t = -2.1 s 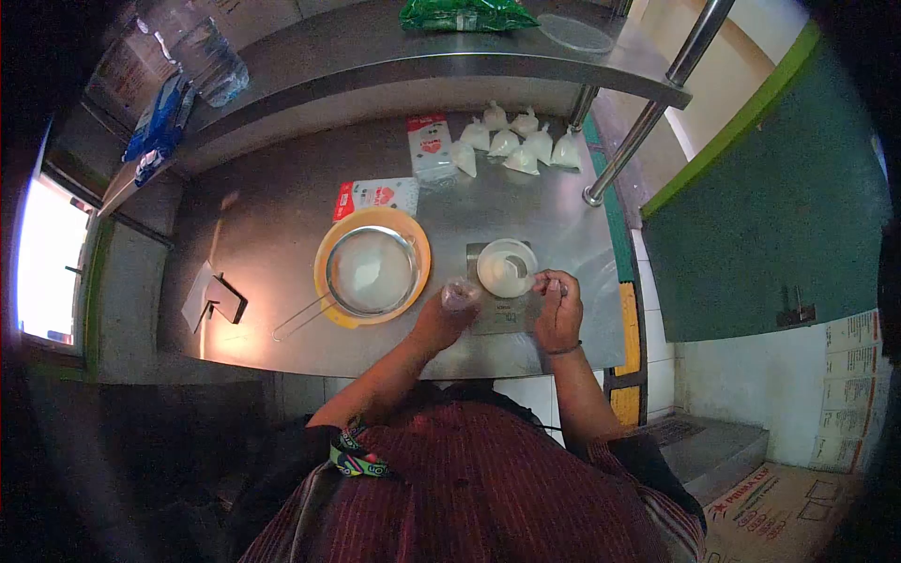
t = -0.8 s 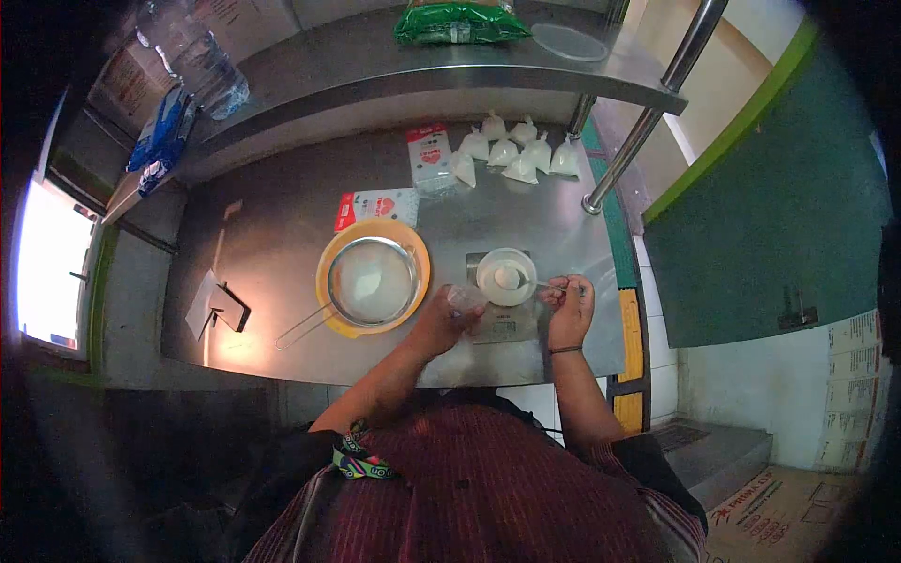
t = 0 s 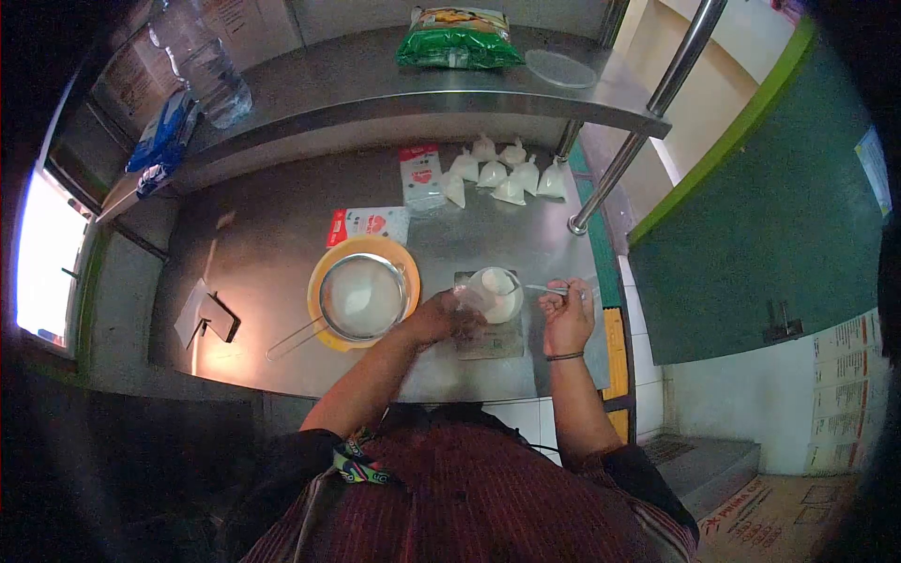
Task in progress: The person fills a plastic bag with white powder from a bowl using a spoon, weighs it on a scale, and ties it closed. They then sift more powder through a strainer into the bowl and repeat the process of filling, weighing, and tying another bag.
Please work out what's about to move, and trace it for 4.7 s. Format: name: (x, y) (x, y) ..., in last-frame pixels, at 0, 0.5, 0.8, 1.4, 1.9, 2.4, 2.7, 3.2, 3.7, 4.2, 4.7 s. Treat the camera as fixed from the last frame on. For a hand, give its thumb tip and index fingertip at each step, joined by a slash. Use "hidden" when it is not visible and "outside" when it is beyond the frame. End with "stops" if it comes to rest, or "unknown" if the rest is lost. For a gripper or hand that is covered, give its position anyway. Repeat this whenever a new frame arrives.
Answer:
metal spoon: (528, 286) (524, 286) (524, 285) (516, 292) (515, 300) (510, 304) (509, 310) (510, 310) (506, 317) (522, 308) (517, 298)
small clear plastic bag: (472, 300) (478, 297) (480, 294) (484, 295) (482, 298) (478, 298) (482, 304) (484, 308) (484, 316) (484, 312) (471, 312)
left hand: (478, 314)/(484, 301) (487, 308)/(492, 294) (492, 307)/(497, 296) (501, 308)/(500, 288) (501, 316)/(498, 288) (493, 314)/(486, 288) (498, 317)/(485, 285) (493, 324)/(488, 297) (506, 336)/(500, 311) (504, 334)/(495, 299) (492, 330)/(477, 303)
right hand: (580, 280)/(571, 275) (572, 276)/(562, 273) (569, 272)/(560, 268) (554, 280)/(541, 283) (550, 293)/(543, 290) (546, 292)/(537, 293) (539, 298)/(531, 296) (540, 291)/(533, 285) (523, 308)/(516, 295) (559, 294)/(549, 288) (555, 299)/(541, 296)

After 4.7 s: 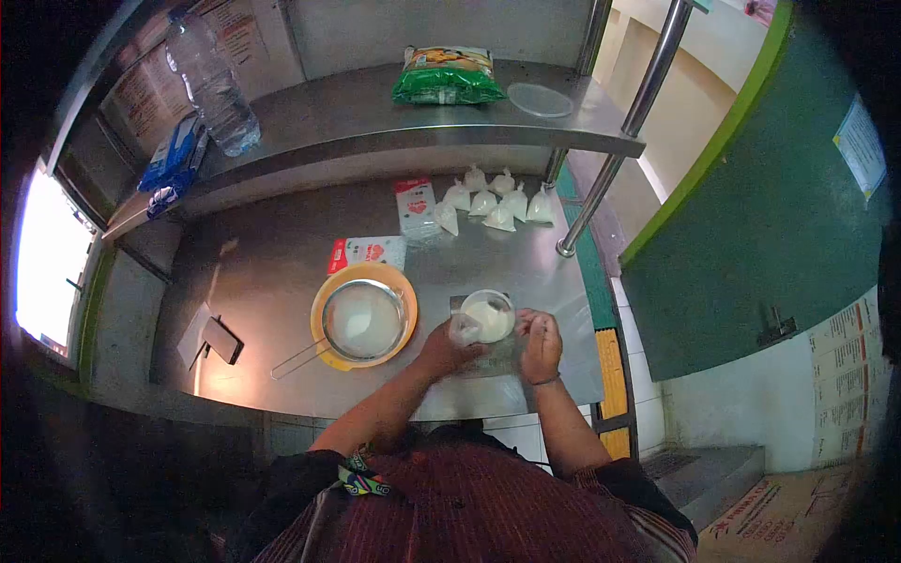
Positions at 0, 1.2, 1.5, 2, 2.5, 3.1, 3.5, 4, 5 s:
metal spoon: (508, 315) (519, 309) (519, 302) (517, 298) (516, 299) (515, 297) (515, 296) (504, 293) (497, 317)
small clear plastic bag: (466, 331) (461, 330) (467, 326) (476, 319) stops
left hand: (486, 348)/(471, 323) (479, 345)/(473, 326) (485, 335)/(484, 324) (493, 321)/(490, 322) (494, 317)/(492, 319) (495, 315)/(495, 314) (500, 313)/(499, 314) (501, 326)/(496, 302) (504, 335)/(495, 303)
right hand: (544, 314)/(531, 313) (564, 296)/(551, 293) (569, 286)/(557, 282) (565, 275)/(552, 274) (563, 273)/(547, 273) (558, 263)/(540, 269) (551, 256)/(535, 266) (527, 261)/(517, 272) (527, 303)/(516, 308)

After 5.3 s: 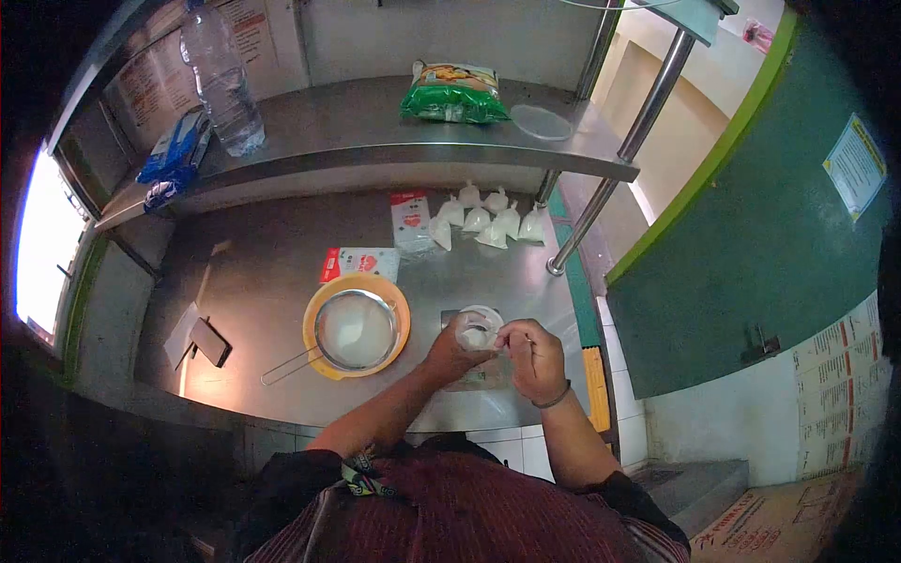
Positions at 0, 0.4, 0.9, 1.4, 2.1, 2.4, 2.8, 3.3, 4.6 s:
small clear plastic bag: (474, 332) (461, 340) (436, 357) (431, 361) (414, 390) (387, 401) (378, 403) (378, 407) (372, 408)
left hand: (494, 351)/(480, 318) (484, 351)/(480, 328) (459, 365)/(449, 352) (452, 369)/(445, 358) (433, 411)/(429, 373) (401, 426)/(405, 387) (378, 420)/(379, 398) (371, 408)/(376, 406) (360, 413)/(362, 398)
right hand: (515, 327)/(505, 329) (547, 330)/(528, 326) (535, 327)/(524, 325) (550, 345)/(553, 340) (440, 378)/(426, 381) (410, 391)/(395, 392) (402, 397)/(389, 391) (394, 405)/(394, 400) (393, 411)/(392, 401)

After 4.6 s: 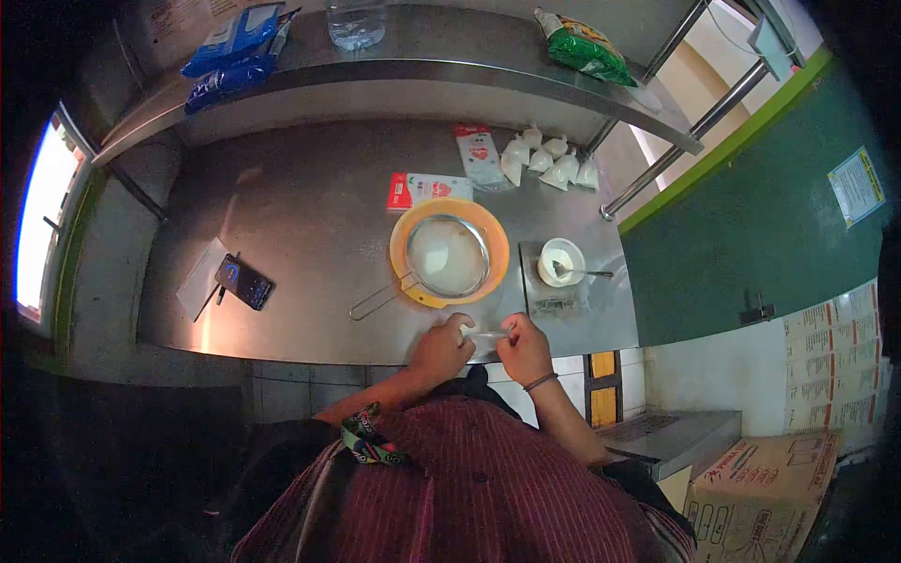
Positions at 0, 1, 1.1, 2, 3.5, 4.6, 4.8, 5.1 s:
metal spoon: (581, 272) (581, 272) (581, 272) (581, 272) (593, 267) (612, 246) (618, 247) (622, 248)
small clear plastic bag: (481, 335) (468, 336) (469, 339) (505, 341) (543, 283) (564, 262) stops
left hand: (469, 341)/(468, 326) (465, 336)/(463, 309) (464, 337)/(462, 312) (517, 371)/(531, 341) (554, 292)/(552, 273) (578, 265)/(572, 251) (577, 273)/(569, 251) (581, 278)/(576, 257)
right hand: (505, 336)/(505, 325) (480, 349)/(478, 335) (482, 355)/(477, 340) (523, 344)/(529, 328) (618, 262)/(606, 256) (644, 236)/(629, 233) (643, 239)/(623, 240) (646, 249)/(630, 249)

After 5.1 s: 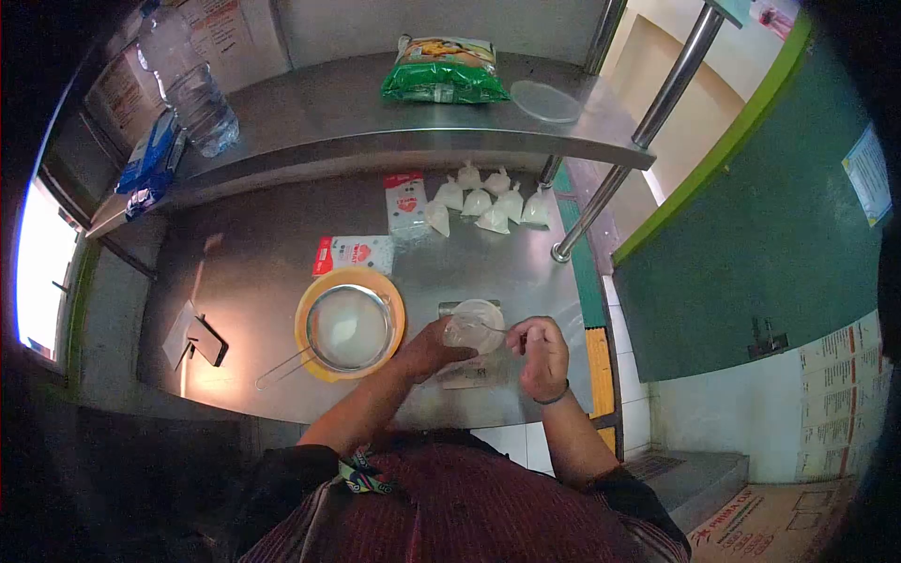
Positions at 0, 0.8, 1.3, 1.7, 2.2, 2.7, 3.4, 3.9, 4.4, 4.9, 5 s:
metal spoon: (497, 331) (491, 333) (502, 332) (508, 324) (510, 323) (510, 321) (508, 324) (497, 323) (492, 324) (484, 335) (480, 340)
small clear plastic bag: (466, 334) (459, 347) (456, 350) (438, 349) (443, 347) (447, 344) (453, 341) (459, 332) stops
left hand: (475, 356)/(478, 327) (469, 361)/(468, 337) (462, 366)/(460, 340) (449, 363)/(450, 339) (459, 352)/(463, 333) (457, 345)/(462, 333) (457, 328)/(462, 329) (468, 329)/(469, 317) (468, 340)/(457, 311) stops
right hand: (537, 328)/(520, 326) (510, 339)/(502, 334) (538, 324)/(525, 320) (557, 315)/(544, 310) (562, 310)/(549, 304) (566, 311)/(551, 305) (563, 307)/(547, 303) (539, 304)/(524, 302) (536, 315)/(524, 312) (523, 332)/(511, 330) (516, 334)/(505, 332)

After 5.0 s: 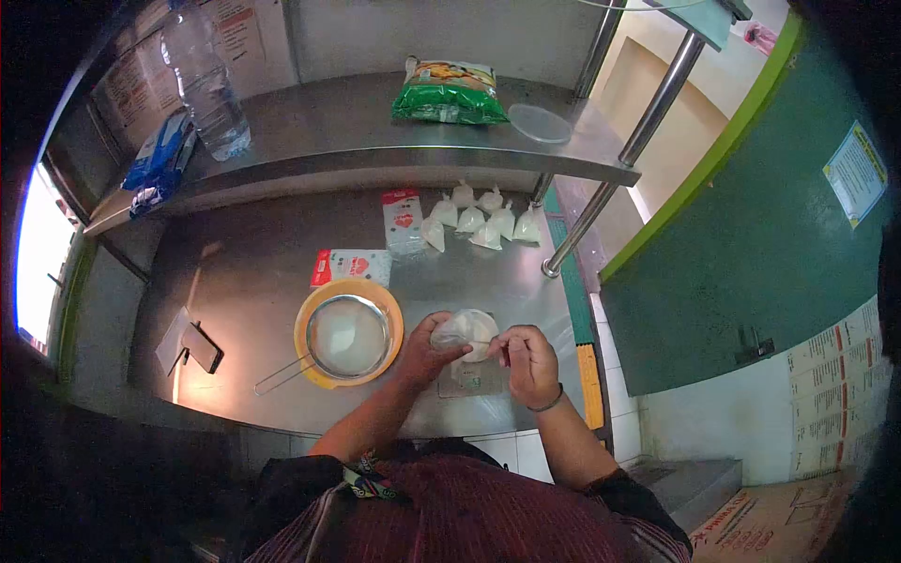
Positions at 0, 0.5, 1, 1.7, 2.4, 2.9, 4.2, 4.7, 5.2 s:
metal spoon: (480, 342) (474, 353) (475, 354) (492, 337) (481, 339) (487, 334) (508, 320) (501, 310) (498, 308)
small clear plastic bag: (452, 336) (455, 345) (453, 355) (444, 351) (448, 361) (454, 358) (443, 341) (444, 336) (453, 331)
left hand: (468, 345)/(456, 318) (475, 360)/(463, 330) (470, 370)/(458, 340) (460, 368)/(444, 341) (463, 375)/(455, 349) (470, 372)/(461, 350) (455, 357)/(435, 330) (463, 344)/(450, 323) (471, 341)/(462, 319)
right hand: (514, 335)/(504, 334) (501, 349)/(496, 344) (509, 346)/(498, 338) (533, 346)/(517, 335) (506, 342)/(496, 336) (501, 334)/(497, 327) (554, 304)/(544, 299) (549, 291)/(540, 285) (542, 282)/(530, 278)

